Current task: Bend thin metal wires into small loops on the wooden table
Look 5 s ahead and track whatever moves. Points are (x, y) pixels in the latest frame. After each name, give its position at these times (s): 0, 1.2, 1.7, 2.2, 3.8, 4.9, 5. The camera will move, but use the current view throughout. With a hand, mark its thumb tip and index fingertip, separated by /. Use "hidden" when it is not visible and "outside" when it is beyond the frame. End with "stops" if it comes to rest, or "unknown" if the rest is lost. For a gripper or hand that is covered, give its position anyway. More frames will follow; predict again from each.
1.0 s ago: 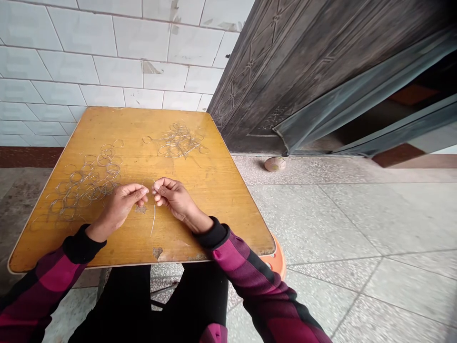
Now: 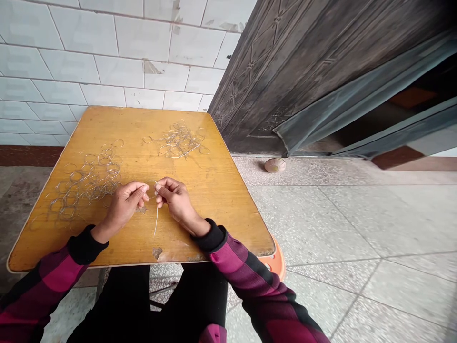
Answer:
thin metal wire: (156, 201) (152, 197) (155, 201) (157, 201) hidden (199, 184) (199, 184)
left hand: (147, 187)/(149, 189) (145, 188)/(143, 184) (147, 190)/(145, 187) (147, 190)/(150, 189) (143, 190)/(145, 190) (78, 232)/(77, 241) (78, 230)/(77, 241)
right hand: (153, 184)/(157, 190) (154, 194)/(152, 191) (153, 189)/(153, 193) (151, 190)/(155, 191) (210, 163)/(208, 167) (156, 197)/(155, 200) (157, 197)/(155, 200)

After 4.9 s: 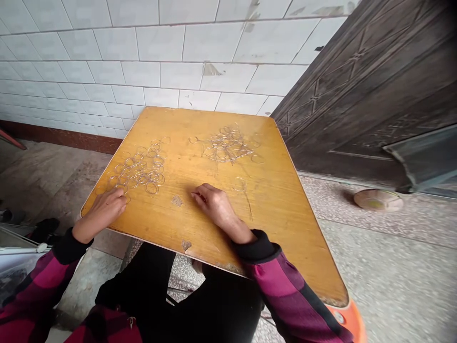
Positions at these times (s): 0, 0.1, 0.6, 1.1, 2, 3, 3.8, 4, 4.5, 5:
thin metal wire: (125, 197) (129, 194) (140, 179) (172, 169) (173, 180) (181, 182) (178, 179) (187, 169) (187, 172) (191, 182)
left hand: (125, 205)/(123, 212) (125, 203)/(123, 211) (138, 168)/(138, 170) (170, 155)/(165, 158) (173, 166)/(170, 170) (172, 188)/(179, 193) (171, 182)/(175, 181) (169, 175)/(171, 176) (174, 173)/(174, 178) (182, 188)/(183, 188)
right hand: (194, 194)/(192, 197) (194, 194)/(192, 197) (193, 196)/(191, 198) (194, 186)/(193, 182) (179, 186)/(177, 187) (186, 185)/(184, 192) (185, 180)/(182, 187) (175, 191)/(175, 190) (201, 173)/(195, 176) (202, 174)/(198, 182)

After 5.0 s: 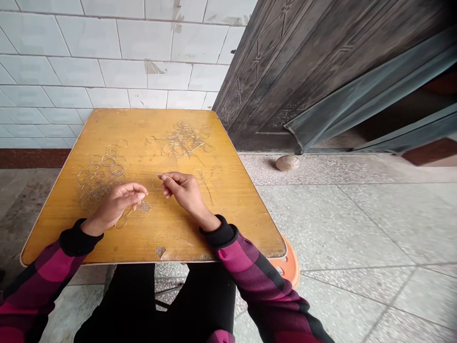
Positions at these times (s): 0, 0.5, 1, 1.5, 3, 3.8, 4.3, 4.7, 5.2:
thin metal wire: (152, 187) (145, 191) (145, 192) (140, 180) (151, 170) (152, 178) (143, 177) (155, 183) (160, 176)
left hand: (144, 195)/(146, 194) (144, 192)/(141, 185) (142, 192)/(141, 192) (138, 189)/(137, 195) (148, 166)/(147, 170) (151, 167)/(149, 172) (129, 153)/(126, 158) (150, 166)/(147, 168) (152, 165)/(153, 172)
right hand: (160, 176)/(159, 184) (154, 182)/(151, 184) (149, 188)/(147, 191) (151, 196)/(141, 192) (177, 186)/(182, 183) (155, 185)/(153, 190) (147, 193)/(146, 199) (175, 176)/(173, 179) (163, 179)/(165, 185)

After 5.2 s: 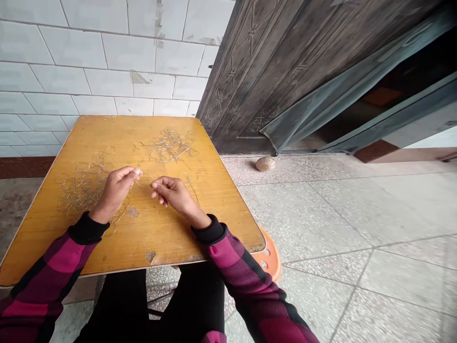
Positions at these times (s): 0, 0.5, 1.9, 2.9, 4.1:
thin metal wire: (149, 181) (155, 188) (162, 199) stops
left hand: (140, 171)/(141, 178) (147, 175)/(145, 182) (150, 179)/(148, 186) stops
right hand: (152, 184)/(153, 189) (153, 183)/(155, 188) (163, 188)/(161, 191) (162, 184)/(163, 187) (158, 182)/(158, 185)

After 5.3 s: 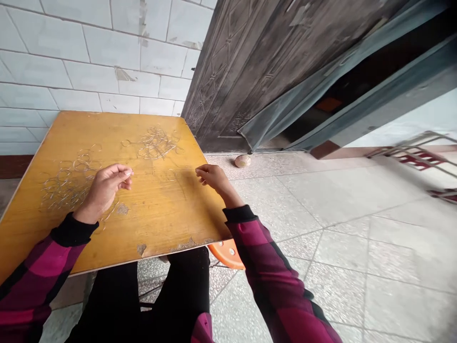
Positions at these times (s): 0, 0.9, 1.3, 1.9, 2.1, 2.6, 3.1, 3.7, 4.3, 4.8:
thin metal wire: hidden (55, 245) (88, 219) (132, 184) (133, 175) (126, 182) (138, 192) (135, 194) (122, 183) (110, 184)
left hand: (132, 172)/(131, 173) (39, 262)/(46, 262) unknown
right hand: (196, 173)/(197, 174) (125, 210)/(119, 212) (124, 209)/(120, 211) (134, 183)/(135, 187) (136, 180)/(137, 188) (134, 185)/(136, 193) (140, 182)/(131, 181) (137, 188)/(127, 188) (134, 189)/(125, 185) (127, 197)/(128, 202)

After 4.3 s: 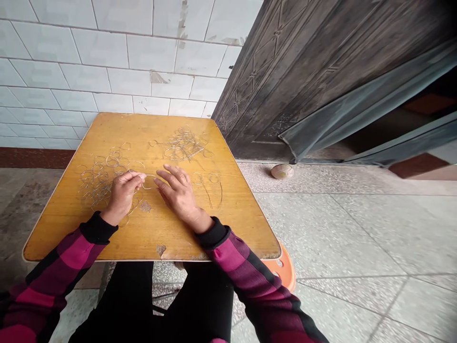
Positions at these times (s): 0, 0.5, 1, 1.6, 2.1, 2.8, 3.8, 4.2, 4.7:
thin metal wire: (148, 181) (137, 181) (134, 182) (150, 194) (155, 191) (148, 192) (167, 192) (174, 193) (190, 191)
left hand: (145, 177)/(145, 182) (139, 171)/(137, 175) (135, 167)/(132, 171) (160, 188)/(158, 192) (164, 196)/(162, 200) (157, 183)/(157, 189) (168, 200)/(164, 206) (173, 208)/(168, 214) (181, 230)/(172, 235)
right hand: (159, 188)/(150, 183) (151, 196)/(151, 200) (139, 209)/(141, 212) (165, 177)/(163, 179) (167, 181)/(160, 176) (157, 189)/(156, 183) (170, 182)/(170, 186) (178, 180)/(179, 181) (197, 167)/(198, 169)

